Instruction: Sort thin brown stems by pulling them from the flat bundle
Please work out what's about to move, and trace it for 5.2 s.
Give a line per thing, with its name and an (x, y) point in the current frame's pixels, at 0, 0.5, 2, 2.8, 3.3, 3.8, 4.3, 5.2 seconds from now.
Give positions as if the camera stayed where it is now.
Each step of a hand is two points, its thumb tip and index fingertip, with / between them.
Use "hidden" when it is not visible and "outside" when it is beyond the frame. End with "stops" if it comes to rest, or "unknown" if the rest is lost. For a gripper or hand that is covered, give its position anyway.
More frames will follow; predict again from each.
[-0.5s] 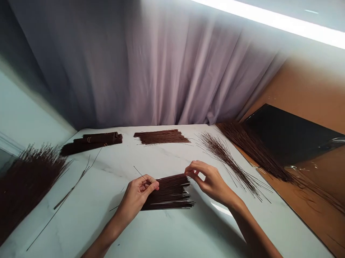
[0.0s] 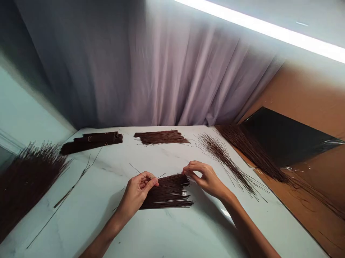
thin brown branched stem: (154, 180) (146, 177) (156, 177) (200, 161) (227, 157) hidden hidden hidden
right hand: (187, 170)/(184, 175) (157, 189)/(145, 184) (195, 155)/(186, 160) (195, 161)/(198, 169) (220, 155)/(221, 155) (192, 172)/(191, 176) (188, 175)/(187, 177) (178, 150)/(178, 144)

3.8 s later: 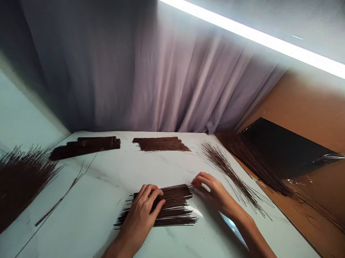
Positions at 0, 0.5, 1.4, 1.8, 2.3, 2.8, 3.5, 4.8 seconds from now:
thin brown stem: hidden (163, 182) (160, 184) (154, 175) (151, 178) (148, 176) (151, 180) (164, 205)
thin brown stem: hidden hidden (182, 147) (181, 170) (150, 170) (148, 172) (149, 175) (160, 196)
left hand: (160, 199)/(164, 199) (148, 196)/(163, 191) (147, 192)/(159, 191) (152, 180)/(157, 175) (153, 175)/(154, 182) (151, 174)/(152, 181) (155, 176)/(156, 185) (171, 205)/(168, 219)
right hand: (195, 183)/(193, 188) (192, 188)/(191, 190) (178, 157)/(178, 151) (187, 174)/(179, 175) (178, 196)/(169, 196) (176, 193)/(168, 193) (172, 192)/(168, 197) (179, 187)/(178, 195)

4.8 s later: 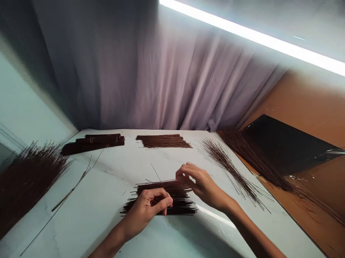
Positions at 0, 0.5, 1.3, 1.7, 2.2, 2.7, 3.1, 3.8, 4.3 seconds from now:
thin brown stem: (166, 194) (167, 192) (163, 182) (161, 182) (164, 181) (161, 178) (168, 177) (227, 160) hidden
thin brown stem: (163, 186) (163, 185) (158, 178) (159, 178) (168, 179) (171, 177) (175, 176) (227, 160) hidden
thin brown stem: hidden hidden hidden hidden hidden hidden hidden (167, 179) (159, 174)
left hand: (173, 194)/(170, 207) (174, 196)/(172, 209) (165, 180)/(167, 190) (166, 181)/(166, 192) (166, 183)/(165, 192) (163, 179)/(164, 183) (168, 177)/(171, 181) (163, 185)/(167, 192) (152, 177)/(157, 181)
right hand: (180, 179)/(180, 186) (179, 179)/(181, 187) (191, 176)/(192, 182) (190, 170)/(182, 165) (185, 172)/(177, 173) (174, 187)/(171, 188) (160, 188)/(158, 193) (222, 160)/(222, 159) (168, 147)/(169, 142)

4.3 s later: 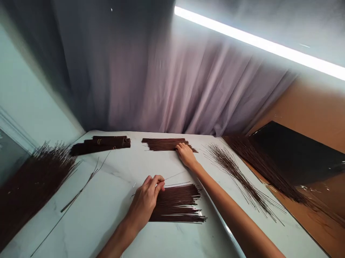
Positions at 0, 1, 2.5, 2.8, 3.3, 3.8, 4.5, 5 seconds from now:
thin brown stem: (166, 179) (161, 175) (170, 185) (175, 197) (173, 194) (168, 187) (166, 188) (170, 186)
thin brown stem: (175, 148) (159, 170) (164, 179) (173, 189) (170, 187) (163, 181) (163, 184) (173, 185)
left hand: (159, 182)/(165, 186) (162, 175)/(164, 180) (170, 185)/(169, 197) (179, 199)/(174, 211) (178, 196)/(174, 208) (170, 184)/(172, 197) (169, 188)/(168, 196) (171, 187)/(169, 194)
right hand: (174, 151)/(174, 146) (177, 184)/(173, 185) (179, 202)/(176, 204) (185, 183)/(181, 189) (183, 180)/(180, 186) (185, 191)/(184, 198) (189, 175)/(183, 175) (182, 179)/(179, 181)

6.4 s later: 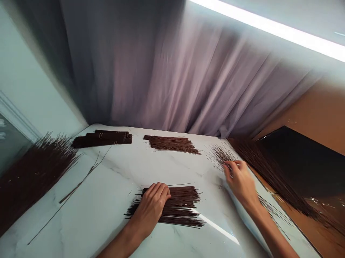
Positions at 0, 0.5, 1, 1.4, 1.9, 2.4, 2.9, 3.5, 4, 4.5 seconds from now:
thin brown stem: (171, 185) (163, 182) (162, 181) (160, 175) (159, 175) (158, 177) (157, 176) (169, 188) (171, 187) (164, 184)
thin brown stem: hidden hidden (178, 143) (178, 155) (181, 144) (158, 170) (155, 172) (162, 181) (165, 181) (160, 178)
left hand: (168, 193)/(171, 200) (160, 184)/(164, 189) (160, 180)/(163, 187) (158, 177)/(160, 182) (158, 176)/(159, 182) (162, 175)/(163, 179) (160, 174)/(161, 181) (169, 187)/(169, 198) (170, 188)/(169, 199) (167, 183)/(164, 196)
right hand: (224, 165)/(224, 162) (176, 148)/(177, 143) (178, 147)/(178, 142) (182, 157)/(180, 159) (179, 146)/(179, 145) (176, 184)/(171, 186) (176, 186)/(170, 190) (176, 179)/(175, 186) (177, 192)/(175, 200) (180, 197)/(177, 204)

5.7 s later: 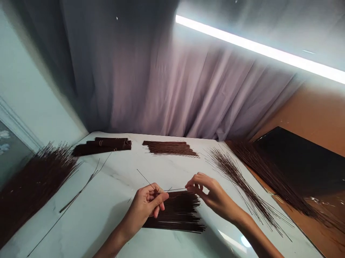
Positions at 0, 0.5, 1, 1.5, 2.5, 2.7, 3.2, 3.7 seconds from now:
thin brown stem: (162, 192) (158, 191) (166, 190) (165, 188) (231, 176) hidden hidden hidden
thin brown stem: (155, 188) (153, 187) (169, 188) (167, 186) (231, 176) hidden hidden hidden
thin brown stem: hidden hidden hidden hidden (170, 189) (169, 190) (166, 190) (162, 179)
left hand: (169, 192)/(164, 200) (170, 194)/(165, 199) (168, 191)/(163, 196) (168, 186)/(164, 196) (165, 197)/(167, 201) (164, 195)/(167, 200) (158, 192)/(164, 194) (157, 186)/(166, 187)
right hand: (188, 186)/(187, 191) (172, 186)/(162, 178) (173, 182)/(172, 182) (173, 208)/(173, 206) (223, 174)/(223, 170) (190, 165)/(189, 162) (175, 154)/(175, 149) (186, 149)/(185, 146)

